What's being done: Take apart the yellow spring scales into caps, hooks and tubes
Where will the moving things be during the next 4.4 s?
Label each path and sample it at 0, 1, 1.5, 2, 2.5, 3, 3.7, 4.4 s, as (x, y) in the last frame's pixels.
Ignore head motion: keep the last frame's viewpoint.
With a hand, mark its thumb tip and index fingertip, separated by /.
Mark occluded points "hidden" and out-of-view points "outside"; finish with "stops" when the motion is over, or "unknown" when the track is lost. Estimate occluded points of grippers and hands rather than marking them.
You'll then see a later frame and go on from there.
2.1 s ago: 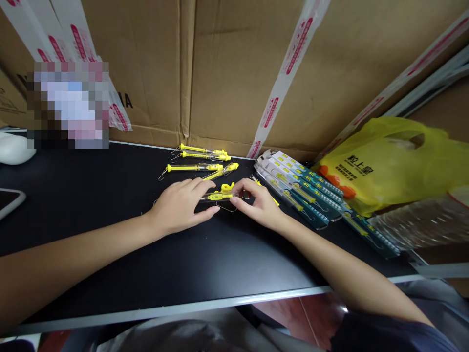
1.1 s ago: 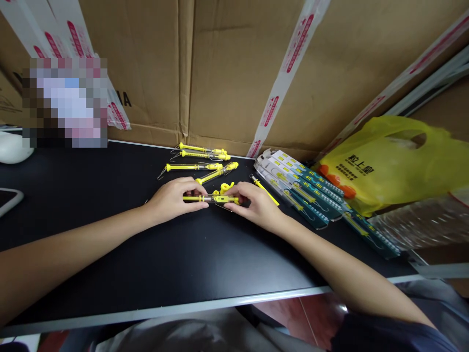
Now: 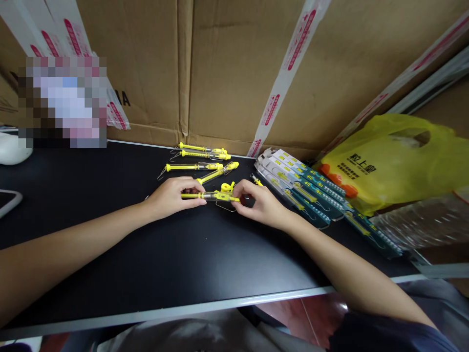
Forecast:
left hand: (206, 202)/(204, 196) (205, 201)/(205, 196) (205, 198)/(204, 193) (205, 198)/(203, 193) (206, 202)/(206, 197) (203, 196)/(210, 188) (205, 196)/(212, 187) (204, 197)/(212, 184)
right hand: (235, 204)/(236, 202) (237, 197)/(243, 193) (236, 198)/(233, 199) (238, 194)/(232, 194) (228, 207)/(225, 193) (238, 189)/(236, 181) (240, 186)/(237, 181) (243, 184)/(242, 177)

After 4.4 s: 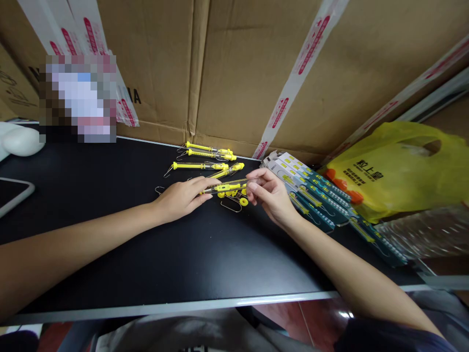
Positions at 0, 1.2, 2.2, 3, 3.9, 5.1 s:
yellow spring scale: (213, 190) (216, 196) (215, 198) (212, 194) (211, 205) (217, 209)
clear plastic tube: (233, 186) (296, 167) (260, 183) hidden (275, 195) (275, 195)
yellow top cap with stem: hidden (251, 199) (244, 208) (242, 201) (230, 205) (226, 210)
metal wire hook: (159, 190) hidden hidden hidden hidden (165, 197)
left hand: (210, 196)/(219, 183) (210, 198)/(215, 195) (211, 202)/(215, 198) (209, 198)/(212, 193) (213, 208)/(219, 203) (219, 212)/(218, 208)
right hand: (250, 185)/(249, 178) (313, 152)/(294, 151) (257, 188)/(263, 182) (237, 204)/(236, 192) (232, 208)/(228, 209) (230, 216)/(229, 216)

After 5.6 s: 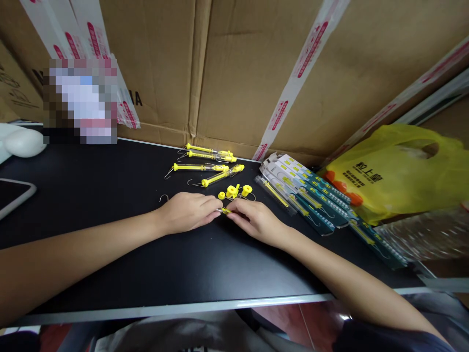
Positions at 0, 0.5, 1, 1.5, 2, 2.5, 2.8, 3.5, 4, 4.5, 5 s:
yellow top cap with stem: (226, 211) (226, 213) (227, 217) (226, 216) (226, 218) (227, 222) (227, 223) (235, 209) (234, 198) (232, 202) (238, 201)
right hand: (229, 216)/(228, 217) (230, 216)/(229, 220) (230, 216)/(233, 223) (229, 220)/(229, 221) (229, 221)/(227, 223) (230, 220)/(234, 227) (228, 222)/(235, 228) (237, 209)/(238, 215) (237, 201)/(237, 203) (237, 201)/(235, 200) (226, 225)/(228, 219)

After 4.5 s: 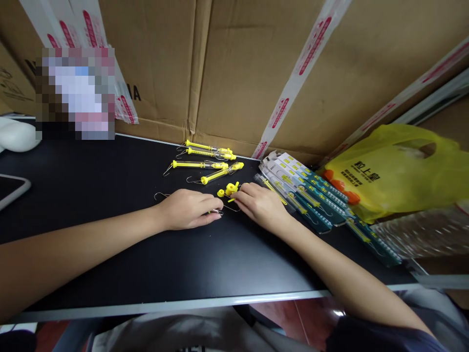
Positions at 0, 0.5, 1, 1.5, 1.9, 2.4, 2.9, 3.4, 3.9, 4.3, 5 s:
yellow spring scale: (215, 211) (216, 213) (225, 200) (225, 211) (203, 226) (206, 222) (208, 218) (210, 214) (211, 204) (212, 222) (220, 220)
yellow top cap with stem: (232, 200) (243, 200) stops
metal wire hook: (159, 196) (163, 197) hidden hidden hidden hidden hidden (233, 200) (228, 199) (231, 213) (227, 223)
left hand: (218, 216)/(218, 211) (215, 217)/(224, 210) (216, 209)/(225, 196) (210, 195)/(220, 192) (211, 214)/(224, 218) (213, 221)/(233, 209) (218, 219)/(208, 217) (217, 214)/(228, 201) (219, 201)/(220, 197) (220, 227)/(223, 219) (222, 223)/(223, 215)
right hand: (236, 200)/(234, 198) (225, 223)/(227, 218) (246, 194)/(246, 201) (247, 240)/(246, 235) (235, 211)/(225, 193) (230, 213)/(223, 211) (235, 207)/(233, 212) (235, 207)/(234, 212) (234, 204)/(233, 211) (235, 204)/(235, 212) (228, 216)/(233, 221)

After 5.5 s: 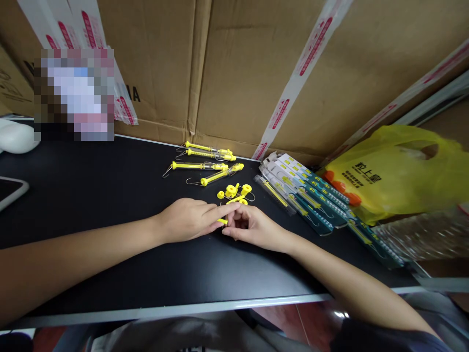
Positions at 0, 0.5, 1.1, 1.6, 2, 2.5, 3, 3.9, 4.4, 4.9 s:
metal wire hook: (229, 224) (228, 214) (228, 218) (227, 215) (230, 213) (233, 214) (233, 214) (236, 212) stops
left hand: (221, 224)/(235, 207) (221, 217)/(233, 198) (221, 219)/(230, 203) (220, 218)/(232, 198) (218, 218)/(229, 200) (220, 221)/(233, 203) (220, 217)/(229, 198) (216, 219)/(235, 200) (216, 218)/(230, 200) (218, 218)/(230, 203)
right hand: (223, 235)/(232, 229) (226, 231)/(236, 227) (219, 234)/(234, 237) (223, 225)/(228, 240) (224, 222)/(227, 242) (223, 228)/(226, 248) (226, 224)/(230, 240) (225, 223)/(230, 250) (226, 225)/(236, 245) (226, 223)/(237, 246)

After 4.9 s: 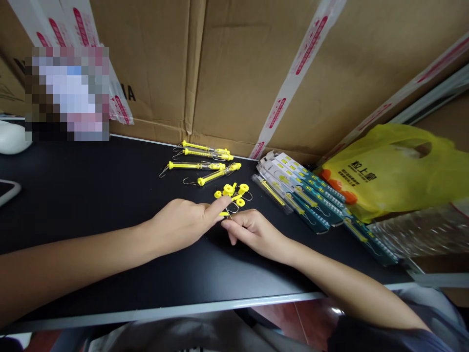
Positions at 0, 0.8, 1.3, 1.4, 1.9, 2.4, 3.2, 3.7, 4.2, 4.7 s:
yellow spring scale: (223, 214) (208, 198) (213, 205) (216, 207) (215, 214) (227, 193) (214, 211) (215, 208) (211, 204) (210, 205)
left hand: (215, 218)/(226, 202) (208, 200)/(206, 192) (203, 208)/(204, 208) (205, 210)/(205, 211) (217, 218)/(224, 205) (208, 203)/(209, 199) (217, 217)/(217, 214) (214, 211)/(213, 209) stops
right hand: (223, 223)/(234, 246) (231, 208)/(241, 213) (231, 204)/(240, 204) (232, 201)/(239, 203) (231, 208)/(236, 219) (250, 179)/(250, 198) (221, 224)/(228, 214) (230, 212)/(233, 203) (228, 207)/(233, 205) (221, 210)/(219, 207)

